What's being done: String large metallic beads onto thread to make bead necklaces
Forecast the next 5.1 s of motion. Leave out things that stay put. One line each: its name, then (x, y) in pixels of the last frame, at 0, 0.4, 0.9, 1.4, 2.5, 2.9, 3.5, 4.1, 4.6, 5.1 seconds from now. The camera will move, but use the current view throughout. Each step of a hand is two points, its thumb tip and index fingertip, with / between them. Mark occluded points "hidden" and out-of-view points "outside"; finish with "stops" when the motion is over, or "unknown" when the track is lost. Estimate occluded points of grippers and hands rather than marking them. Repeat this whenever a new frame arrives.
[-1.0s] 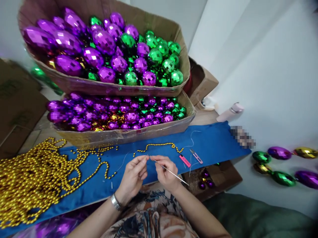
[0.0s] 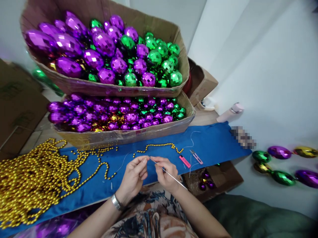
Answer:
long metal needle: (170, 175) (167, 176) (166, 157) (206, 103) outside (189, 96) (174, 112) (166, 124) (157, 130) (152, 129)
short gold bead strand with thread: (161, 145) (161, 145) (163, 145) (177, 146) (173, 140) (166, 141) stops
left hand: (147, 159)/(149, 159) (147, 157)/(150, 158) (143, 150)/(143, 153) (144, 151)/(144, 154) (151, 128)/(153, 129) (135, 118)/(136, 106) (131, 55)/(127, 33) (127, 111)/(125, 112) (134, 116)/(139, 116) (133, 121)/(136, 108)
right hand: (157, 166)/(156, 165) (156, 167)/(154, 166) (159, 156)/(155, 156) (196, 106)/(192, 110) (219, 50)/(202, 55) (185, 113)/(179, 110) (174, 122)/(167, 117) (172, 131)/(165, 126) (163, 138)/(157, 133) (166, 137)/(160, 135)

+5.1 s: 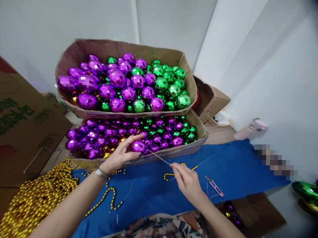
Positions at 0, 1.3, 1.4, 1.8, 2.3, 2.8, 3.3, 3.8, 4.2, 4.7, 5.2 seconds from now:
long metal needle: (160, 158) (156, 177) (156, 177) (154, 179) (156, 185) (140, 179) (140, 178) (140, 180) (148, 186) (152, 179) (150, 184)
purple faceted bead: (139, 147) (144, 172) (144, 174) (144, 174) (153, 180) (153, 182) (151, 182) (151, 184) (152, 186) (157, 184) (158, 193)
small gold spacer bead: hidden hidden hidden hidden hidden hidden (130, 174) (132, 177) (141, 183) hidden hidden
left hand: (140, 152)/(143, 136) (144, 180)/(143, 163) (144, 179)/(143, 164) (143, 181)/(142, 165) (143, 190)/(144, 170) (126, 175)/(127, 174) (130, 175)/(131, 172) (131, 177)/(129, 175) (141, 181)/(141, 182) (147, 175)/(149, 176) (154, 136)/(156, 132)
right hand: (176, 170)/(169, 166) (165, 180)/(159, 181) (164, 180)/(159, 181) (163, 183)/(157, 182) (162, 187)/(158, 189) (160, 188)/(156, 190) (160, 189)/(155, 188) (160, 190)/(155, 190) (158, 191)/(156, 193) (157, 184)/(152, 185) (157, 188)/(151, 188)

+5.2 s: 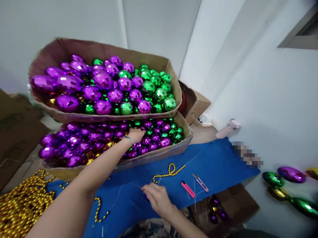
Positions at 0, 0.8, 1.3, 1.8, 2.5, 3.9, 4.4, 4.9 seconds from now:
long metal needle: (139, 187) (138, 178) (142, 181) (144, 184) (143, 187) (134, 184) (129, 187) (126, 188)
purple faceted bead: (148, 196) (162, 187) stops
green faceted bead: hidden (122, 159) (131, 171) (130, 177) (128, 180) (143, 190) (137, 192) (135, 194)
left hand: (143, 139)/(145, 135) (121, 158)/(121, 149) (130, 173)/(126, 164) (132, 181)/(127, 169) (129, 185)/(124, 172) (107, 186)/(106, 185) (102, 183)/(106, 181) (109, 181)/(110, 179)
right hand: (146, 190)/(141, 191) (151, 191)/(144, 191) (150, 189)/(144, 189) (151, 192)/(145, 192) (151, 194)/(145, 195) (152, 198)/(149, 199) (149, 198)/(145, 202) (146, 200)/(144, 204)

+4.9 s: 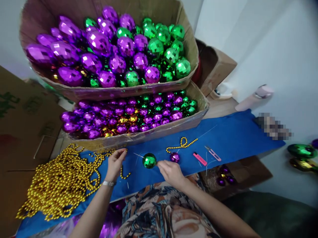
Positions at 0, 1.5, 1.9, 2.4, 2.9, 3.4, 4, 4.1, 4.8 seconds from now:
long metal needle: (141, 157) (146, 161) (133, 151) (152, 146) (155, 143) (145, 152) (150, 157) (150, 158) (150, 161)
green faceted bead: (149, 161) (152, 163) (173, 166) (180, 161) stops
gold faceted bead: hidden hidden hidden (136, 117) (137, 117) (124, 137) (136, 151) (137, 151) (136, 154)
left hand: (125, 152)/(126, 150) (146, 161)/(145, 161) (122, 151)/(122, 150) (139, 121)/(137, 115) (141, 118)/(139, 111) (120, 136)/(122, 129) (137, 154)/(135, 141) (137, 155)/(135, 142) (137, 159)/(135, 145)
right hand: (160, 165)/(159, 169) (159, 167)/(157, 160) (168, 157)/(164, 156) (162, 156)/(159, 158) (166, 159)/(161, 158) (160, 164)/(155, 164) (159, 162)/(154, 163) (160, 163)/(155, 163) (159, 165)/(154, 165)

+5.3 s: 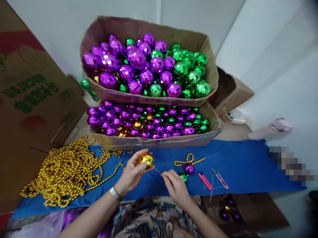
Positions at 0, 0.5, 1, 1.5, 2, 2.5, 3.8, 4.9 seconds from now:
long metal needle: (158, 171) (158, 171) (157, 172) (157, 172) (157, 172) (150, 164) (147, 163) (148, 159)
gold faceted bead: (147, 161) (145, 162) (146, 162) (147, 163) (145, 163) (157, 169) (154, 168) hidden
left hand: (147, 162)/(147, 150) (145, 164)/(146, 151) (145, 164)/(146, 151) (147, 168)/(146, 155) (145, 167)/(145, 155) (146, 165)/(147, 156) (141, 158)/(141, 155) (140, 153)/(139, 154)
right hand: (166, 177)/(161, 177) (165, 177)/(160, 176) (165, 177)/(160, 177) (165, 179)/(159, 175) (165, 179)/(158, 176) (166, 177)/(161, 176) (164, 177)/(159, 175) (165, 167)/(162, 158)

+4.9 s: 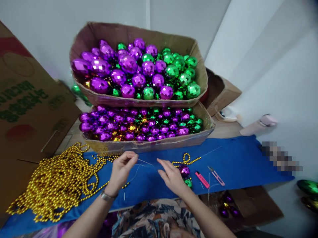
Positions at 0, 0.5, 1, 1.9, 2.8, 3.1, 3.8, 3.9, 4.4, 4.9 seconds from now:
long metal needle: (145, 162) (158, 155) (168, 156) (160, 161) (158, 169) (158, 170) (157, 171) (157, 172) (147, 161) (141, 164)
large purple faceted bead: (166, 93) (167, 91) (168, 93) (151, 149) (150, 159) (148, 161) (147, 163) (146, 162) (155, 167) (149, 170)
left hand: (136, 157)/(135, 158) (168, 100)/(166, 92) (169, 87)/(167, 79) (149, 152)/(146, 137) (146, 163)/(145, 148) (146, 164)/(144, 149) (144, 166)/(142, 151) (142, 164)/(142, 150) (135, 161)/(135, 157) (125, 162)/(125, 160)
right hand: (162, 169)/(158, 160) (167, 166)/(161, 164) (173, 166)/(167, 163) (167, 169)/(162, 165) (166, 174)/(159, 172) (165, 175)/(159, 173) (164, 177)/(158, 175) (164, 177)/(158, 176) (166, 175)/(161, 175) (161, 177)/(157, 178)

